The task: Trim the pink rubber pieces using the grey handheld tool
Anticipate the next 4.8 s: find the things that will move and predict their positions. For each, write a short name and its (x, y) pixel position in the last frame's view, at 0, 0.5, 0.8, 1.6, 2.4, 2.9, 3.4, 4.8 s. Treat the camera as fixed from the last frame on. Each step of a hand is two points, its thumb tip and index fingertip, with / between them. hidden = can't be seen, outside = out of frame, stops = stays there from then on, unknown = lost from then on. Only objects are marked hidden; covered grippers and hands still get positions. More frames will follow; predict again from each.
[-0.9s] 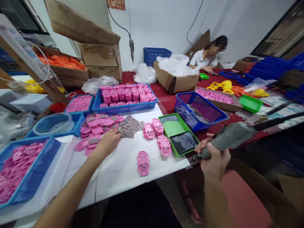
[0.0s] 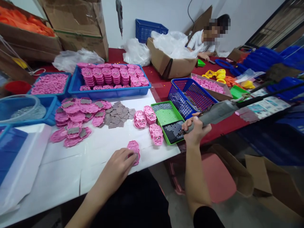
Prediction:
grey electric screwdriver: (214, 115) (212, 114) (210, 113) (192, 148) (198, 155) (193, 155) hidden (215, 115)
pink scalloped plastic piece: (133, 152) (133, 152) (136, 155) (150, 157) stops
small flat grey plate: (125, 146) (135, 157) hidden hidden (154, 162) hidden hidden (153, 159)
left hand: (134, 159)/(138, 158) (134, 159)/(139, 157) (138, 163)/(143, 162) (154, 164)/(156, 161) (154, 165)/(156, 159) (154, 165)/(155, 159) (153, 164)/(155, 162) (153, 164)/(155, 156)
right hand: (194, 116)/(193, 116) (193, 116)/(192, 115) (191, 116)/(191, 116) (168, 150)/(168, 146) (172, 155)/(171, 149) (164, 156)/(165, 152) unknown

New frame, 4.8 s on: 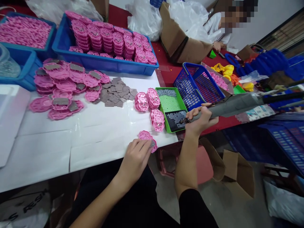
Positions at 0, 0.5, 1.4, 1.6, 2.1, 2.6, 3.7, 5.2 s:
grey electric screwdriver: (228, 108) (236, 111) (213, 140) (204, 138) (197, 138) (191, 133) (206, 134) (242, 115)
left hand: (151, 149)/(154, 141) (151, 149)/(154, 146) (152, 148)/(153, 146) (151, 147)/(153, 142) (153, 147)/(154, 138) (153, 146)/(154, 134) (152, 145)/(152, 140) (152, 148)/(153, 145)
right hand: (205, 105)/(203, 106) (210, 108)/(208, 108) (181, 137)/(180, 133) (173, 137)/(174, 133) (163, 137)/(166, 133) (159, 137)/(162, 131) (174, 132)/(175, 127) (213, 113)/(212, 112)

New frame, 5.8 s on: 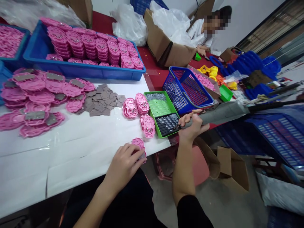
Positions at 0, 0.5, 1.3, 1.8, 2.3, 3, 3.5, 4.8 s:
grey electric screwdriver: (218, 115) (235, 128) (187, 142) (183, 139) (221, 133) (219, 120) (218, 118) (194, 147)
pink scalloped plastic piece: (139, 148) (139, 148) (139, 147) (139, 147) (138, 147) (139, 155) (143, 152) (144, 150)
small flat grey plate: (143, 155) (142, 155) (142, 154) (142, 153) (142, 155) (142, 157) (147, 152) (147, 149)
left hand: (143, 158)/(145, 152) (145, 157)/(144, 151) (146, 155)/(144, 147) (145, 156)/(144, 149) (145, 155)/(144, 154) (136, 162)/(144, 153) (142, 157)/(144, 148) (147, 157)/(145, 146)
right hand: (193, 115)/(195, 114) (202, 122)/(202, 120) (160, 141)/(161, 136) (155, 142)/(157, 137) (189, 131)/(186, 125) (196, 117)/(196, 117) (194, 117)/(195, 116) (164, 145)/(165, 140)

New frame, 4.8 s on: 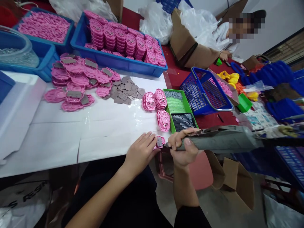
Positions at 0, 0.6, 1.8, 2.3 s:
grey electric screwdriver: (216, 141) (203, 135) (266, 147) (269, 153)
left hand: (159, 148)/(158, 138) (159, 147)/(158, 138) (168, 145)/(168, 145) (168, 139)/(167, 132)
right hand: (184, 136)/(186, 132) (173, 134)/(177, 130) (225, 141)/(223, 134) (232, 147)/(230, 140)

